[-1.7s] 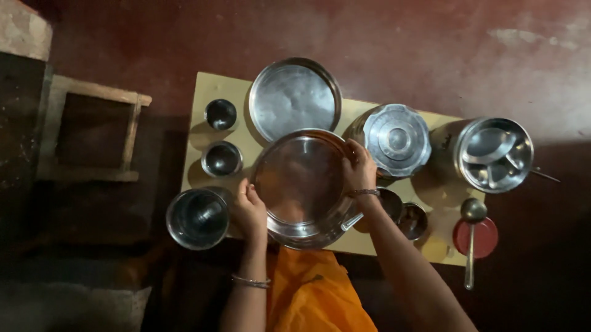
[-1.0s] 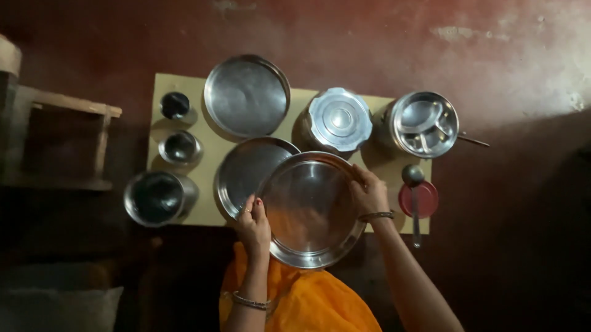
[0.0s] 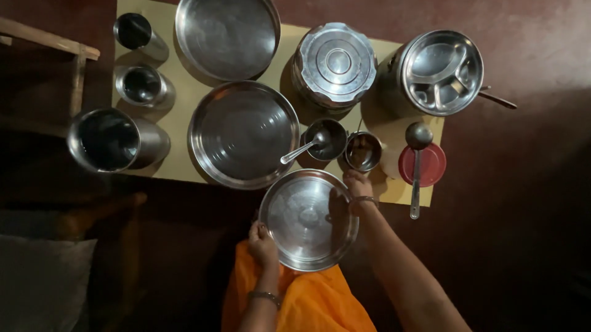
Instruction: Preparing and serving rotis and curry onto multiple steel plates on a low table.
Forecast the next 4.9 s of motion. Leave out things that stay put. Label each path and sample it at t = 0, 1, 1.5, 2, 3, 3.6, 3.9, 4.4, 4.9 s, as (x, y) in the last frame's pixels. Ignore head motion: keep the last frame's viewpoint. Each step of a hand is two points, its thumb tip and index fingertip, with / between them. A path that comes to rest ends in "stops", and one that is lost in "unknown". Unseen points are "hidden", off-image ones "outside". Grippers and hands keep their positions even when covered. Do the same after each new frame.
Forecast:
round steel plate: (308, 219) (319, 193) (322, 190) (340, 194) stops
small fluted steel bowl: (325, 139) (325, 139) (325, 139) (339, 114) (320, 120) (310, 120) (311, 119) (317, 120) (317, 120)
steel spoon: (304, 148) (304, 148) (304, 148) (328, 123) (313, 134) (305, 134) (306, 132) (312, 134) (312, 134)
small fluted steel bowl: hidden hidden hidden hidden (360, 128) (360, 128) (360, 128) (368, 137) (359, 141)
left hand: (262, 225)/(259, 222) (278, 184)/(275, 186) (283, 184)/(276, 180) (316, 145)/(313, 130) (298, 155)/(297, 137) (285, 147)/(284, 134) (287, 148)/(282, 134) (337, 154)/(334, 136) (333, 156)/(330, 138)
right hand: (346, 179)/(342, 173) (360, 176)/(367, 171) (367, 179)/(374, 168) (360, 139)/(368, 128) (337, 152)/(347, 135) (324, 148)/(329, 134) (323, 148)/(328, 132) (366, 161)/(388, 153) (359, 154)/(373, 142)

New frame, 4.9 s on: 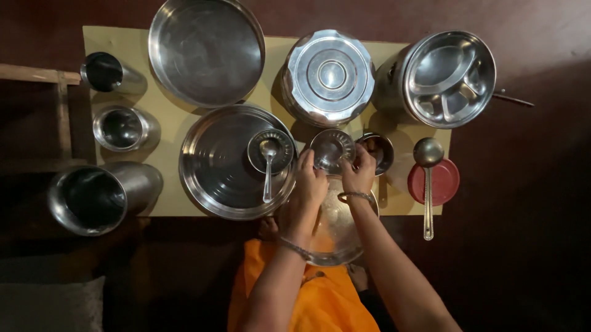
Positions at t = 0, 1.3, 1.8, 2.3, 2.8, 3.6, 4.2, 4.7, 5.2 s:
small fluted steel bowl: (331, 152) (269, 240) stops
small plain steel bowl: hidden (317, 151) (312, 152) (273, 170) (215, 147) (219, 115) (148, 126) stops
steel roti container: (328, 81) (328, 81) (328, 81) (328, 81) (328, 81) (328, 81) (328, 81) (313, 133) (253, 128)
scalloped steel lid: (331, 75) (331, 75) (331, 75) (331, 75) (331, 75) (331, 75) (331, 75) (317, 127) (254, 123)
left hand: (317, 167)/(311, 150) (309, 185)/(293, 164) (294, 167)/(289, 153) (259, 185)/(249, 171) (207, 160)/(197, 147) (213, 125)/(201, 111) (290, 145)/(268, 122) (294, 143)/(271, 123) (318, 208)/(299, 189)
right hand: (343, 160)/(356, 145) (328, 169)/(338, 153) (330, 152)/(334, 137) (294, 172)/(297, 154) (231, 155)/(236, 132) (241, 132)/(246, 109) (318, 168)/(336, 168) (327, 161)/(338, 160) (351, 219)/(372, 202)

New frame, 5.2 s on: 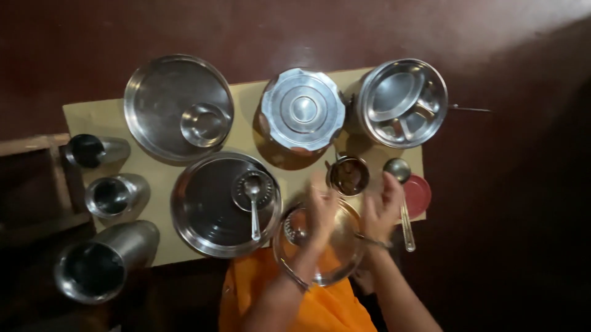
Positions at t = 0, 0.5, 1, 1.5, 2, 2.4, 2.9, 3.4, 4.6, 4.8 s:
round steel plate: (319, 242) (319, 242) (319, 242) (319, 242) (319, 242) (274, 252) (265, 246) (286, 213) stops
large ringed steel plate: (226, 205) (226, 205) (226, 205) (226, 205) (226, 205) (226, 205) (226, 205) (226, 205) (197, 233) (181, 221)
plastic jar with red lid: (412, 196) (383, 183) (393, 188) stops
steel ladle: (404, 198) (377, 186) (392, 191) stops
small steel pickle pot: (349, 176) (349, 176) (349, 176) (338, 182) (332, 169) stops
left hand: (336, 188)/(315, 175) (374, 198)/(361, 180) (332, 200)/(319, 183) (321, 175)/(316, 169) (303, 203)/(300, 194) (231, 262)/(228, 261) (244, 254)/(253, 252) (236, 259)/(238, 254) (214, 252)/(191, 253) (201, 202)/(193, 189)
right hand: (369, 192)/(386, 173) (391, 183)/(402, 173) (386, 202)/(405, 187) (340, 206)/(341, 197) (348, 221)/(355, 211) (332, 254)/(331, 250) (331, 244)/(333, 242) (311, 226)/(324, 215) (230, 193)/(230, 170) (215, 187)/(208, 164)

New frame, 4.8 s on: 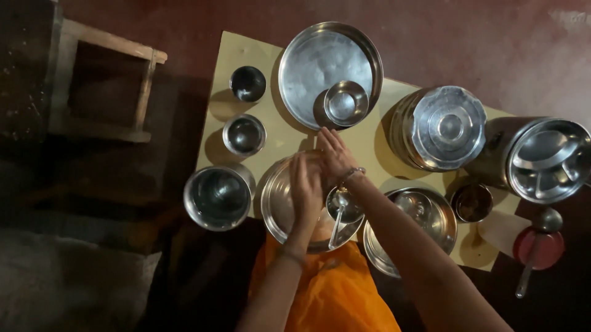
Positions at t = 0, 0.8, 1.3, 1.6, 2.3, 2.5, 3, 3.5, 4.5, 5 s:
scalloped steel lid: (450, 126) (450, 126) (450, 126) (450, 126) (429, 104) (416, 95) (409, 92) (449, 101) (488, 114) (482, 109)
left hand: (318, 170)/(310, 154) (319, 152)/(311, 134) (345, 167)/(338, 147) (394, 182)/(391, 161) (386, 128)/(362, 107) (379, 123)/(347, 108) (378, 121)/(347, 110) (383, 118)/(357, 104) (453, 126)/(431, 107) (445, 126)/(427, 104)
right hand: (317, 157)/(320, 131) (320, 153)/(320, 128) (348, 172)/(356, 149) (397, 182)/(413, 166) (421, 120)/(444, 101) (414, 92)/(440, 68) (412, 85)/(440, 60) (466, 108)/(487, 93) (519, 125)/(527, 112) (513, 120)/(525, 109)

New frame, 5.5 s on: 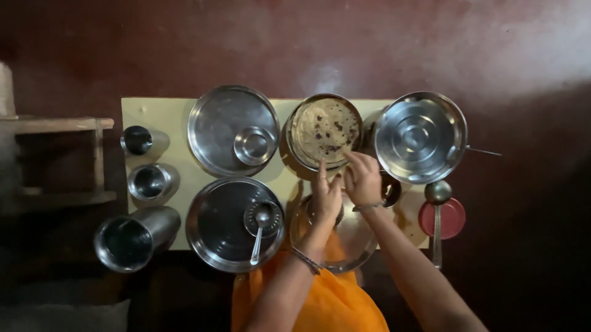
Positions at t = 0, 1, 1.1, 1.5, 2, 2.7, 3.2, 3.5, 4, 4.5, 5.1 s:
roti: (325, 130) (305, 127) (305, 127) (304, 123) (329, 134) (344, 148) (327, 152) (323, 150) (284, 191) (240, 225) (226, 217)
left hand: (340, 175)/(323, 158) (305, 141)/(296, 128) (306, 141)/(294, 127) (307, 142)/(297, 130) (320, 161)/(313, 140) (336, 176)/(328, 156) (335, 178)/(327, 160) (326, 173)/(314, 153) (288, 193)/(285, 180) (251, 224)/(246, 211) (250, 227)/(242, 213)
right hand: (351, 167)/(348, 152) (314, 117)/(311, 104) (314, 119)/(310, 102) (317, 123)/(317, 102) (325, 156)/(329, 149) (346, 160)/(346, 140) (341, 150)/(342, 147) (337, 155)/(339, 149) (302, 184)/(301, 179) (269, 217)/(267, 212) (260, 226)/(255, 216)

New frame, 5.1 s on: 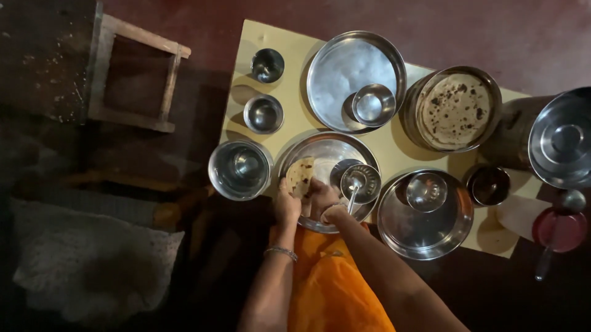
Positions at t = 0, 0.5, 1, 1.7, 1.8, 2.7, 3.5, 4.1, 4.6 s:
roti: (298, 178) (278, 187) stops
roti: (455, 110) (455, 110) (455, 110) (396, 109) (390, 109) (379, 102) (393, 105) (391, 104) (378, 99)
left hand: (293, 195)/(285, 178) (298, 196)/(286, 178) (335, 177)/(329, 156) (370, 147)/(360, 128) (367, 147)/(355, 129) (353, 144)/(344, 129) (362, 147)/(355, 130) (366, 148)/(359, 133) (364, 140)/(354, 132)
right hand: (309, 195)/(304, 183) (301, 191)/(302, 178) (347, 173)/(348, 154) (388, 128)/(404, 117) (384, 128)/(403, 119) (381, 119)/(390, 113) (395, 122)/(402, 111) (381, 130)/(392, 115) (369, 123)/(370, 117)

